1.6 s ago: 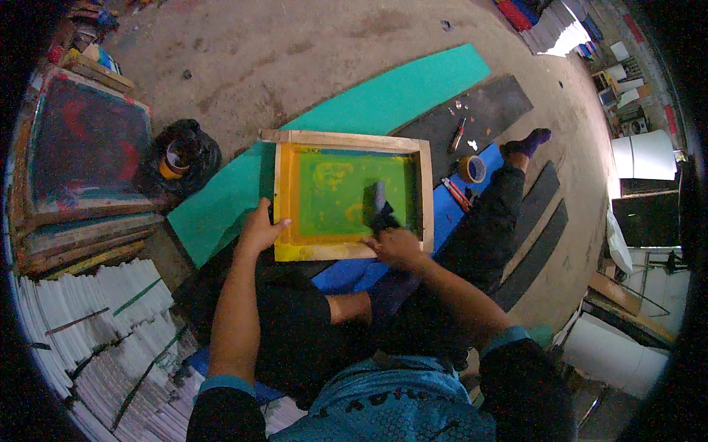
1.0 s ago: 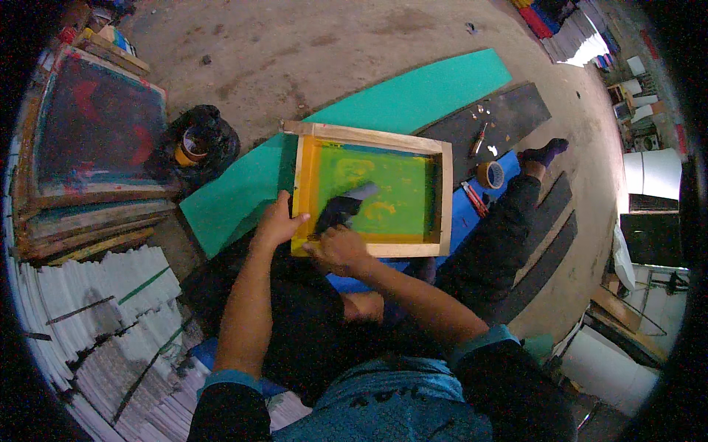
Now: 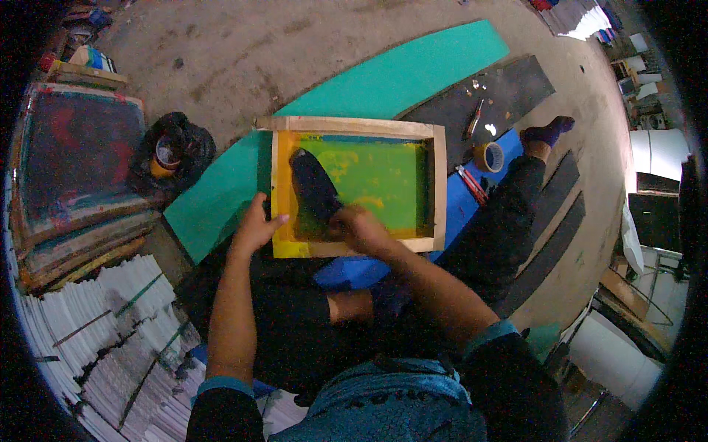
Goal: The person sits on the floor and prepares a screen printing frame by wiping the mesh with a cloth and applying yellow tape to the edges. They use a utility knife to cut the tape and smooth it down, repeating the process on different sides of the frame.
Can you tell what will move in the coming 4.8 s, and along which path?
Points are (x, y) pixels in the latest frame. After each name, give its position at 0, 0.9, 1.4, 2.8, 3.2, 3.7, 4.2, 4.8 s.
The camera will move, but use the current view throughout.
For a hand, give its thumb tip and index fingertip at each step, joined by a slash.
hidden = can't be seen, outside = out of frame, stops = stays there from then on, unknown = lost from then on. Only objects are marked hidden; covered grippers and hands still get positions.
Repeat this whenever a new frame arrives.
dark sock used as a cloth: (314, 186) (342, 166) stops
roll of yellow tape: (489, 157) (489, 157) (467, 154) (409, 222) (417, 240) (418, 246) (425, 237) (446, 247)
left hand: (286, 217)/(265, 195) (325, 250)/(313, 225) (351, 207)/(352, 206) (394, 200)/(392, 194) (389, 207)/(380, 200) (408, 238)/(398, 226) (410, 224)/(394, 224) (365, 240)/(357, 247)
right hand: (341, 227)/(337, 219) (438, 182)/(451, 172) (470, 175)/(470, 170) (428, 225)/(427, 213) (423, 229)/(424, 224) (410, 232)/(413, 223) (414, 249)/(431, 213) (435, 261)/(439, 231)

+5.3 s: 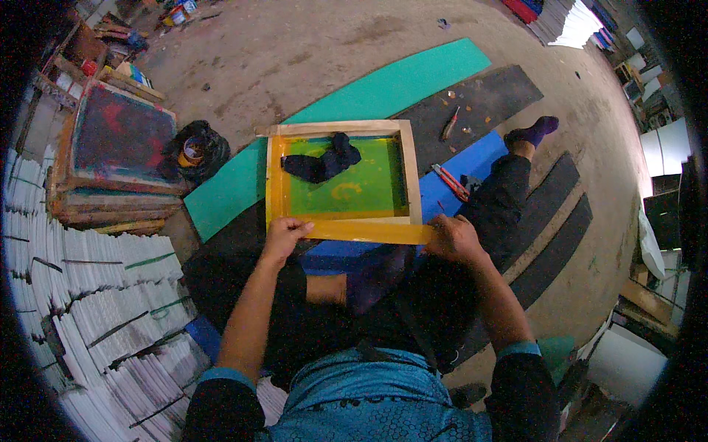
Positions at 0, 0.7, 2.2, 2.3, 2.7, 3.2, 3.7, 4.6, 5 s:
roll of yellow tape: (435, 234) (440, 224) (436, 223) (435, 224) (434, 221) (435, 220) (442, 217) stops
red utility knife: (450, 182) (450, 182) (450, 182) (450, 182) (450, 182) (450, 182) (450, 182) (445, 179) (436, 198)
left hand: (314, 227)/(310, 233) (285, 234)/(284, 236) (281, 235)/(275, 235) (282, 235)/(275, 235) (280, 231)/(274, 230) stops
right hand: (426, 251)/(430, 223) (436, 232)/(441, 214) (436, 231)/(434, 222) (436, 231)/(434, 222) (436, 228)/(434, 220) (432, 227)/(430, 219) (423, 234)/(419, 220) (444, 181)/(454, 177) (435, 205)/(443, 197)

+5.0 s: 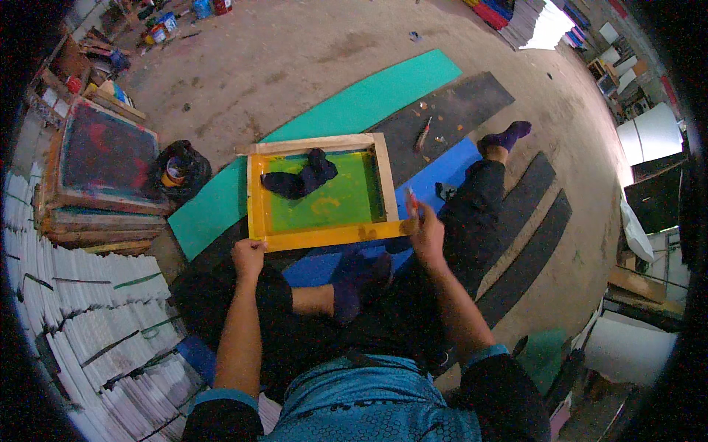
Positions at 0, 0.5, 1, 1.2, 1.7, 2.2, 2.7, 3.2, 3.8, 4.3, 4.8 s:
roll of yellow tape: (417, 225) (417, 225) (417, 225) (417, 225) (417, 225) (416, 224) (430, 188) (431, 167) (437, 168) stops
red utility knife: (412, 206) (395, 233) (393, 233) (394, 235) (396, 251) (418, 213) (445, 187) (417, 180) (426, 187) stops
strip of yellow tape: hidden hidden hidden hidden hidden (324, 235) (322, 236) (328, 230) (337, 213) (325, 207) (325, 217)
left hand: (264, 245)/(258, 244) (262, 243)/(256, 244) (263, 243)/(257, 243) (264, 243)/(258, 243) (264, 242)/(257, 242) (262, 243)/(256, 243) (255, 241)/(251, 243) (277, 225)/(267, 227) (295, 209)/(284, 205) (247, 201)/(242, 200) (253, 220)/(249, 220)
right hand: (412, 212)/(419, 205) (397, 246)/(402, 243) (395, 244)/(401, 238) (394, 246)/(398, 238) (397, 259)/(401, 255) (414, 223)/(425, 216) (440, 197)/(445, 189) (416, 182)/(431, 172) (379, 221)/(380, 217) (400, 209)/(401, 207) (399, 211)/(400, 209)

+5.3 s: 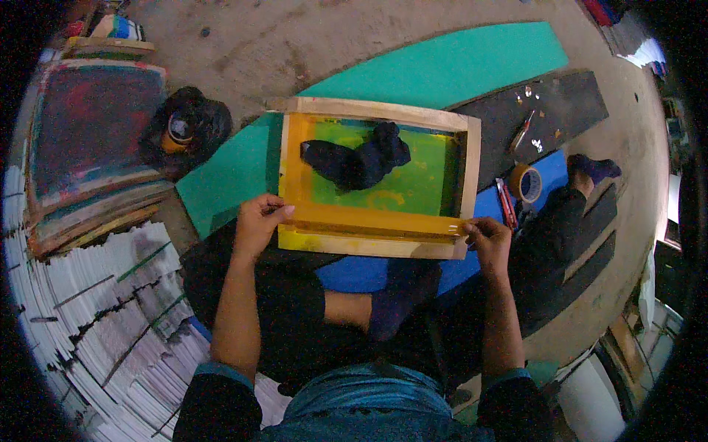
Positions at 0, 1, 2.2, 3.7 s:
strip of yellow tape: (374, 222) (375, 219) (372, 233) (367, 237)
left hand: (291, 210)/(284, 207) (286, 208)/(278, 195) (291, 227)/(289, 222) (289, 225)/(293, 218)
right hand: (467, 226)/(468, 225) (465, 226)/(472, 221) (464, 241)/(462, 234) (445, 235)/(449, 229)

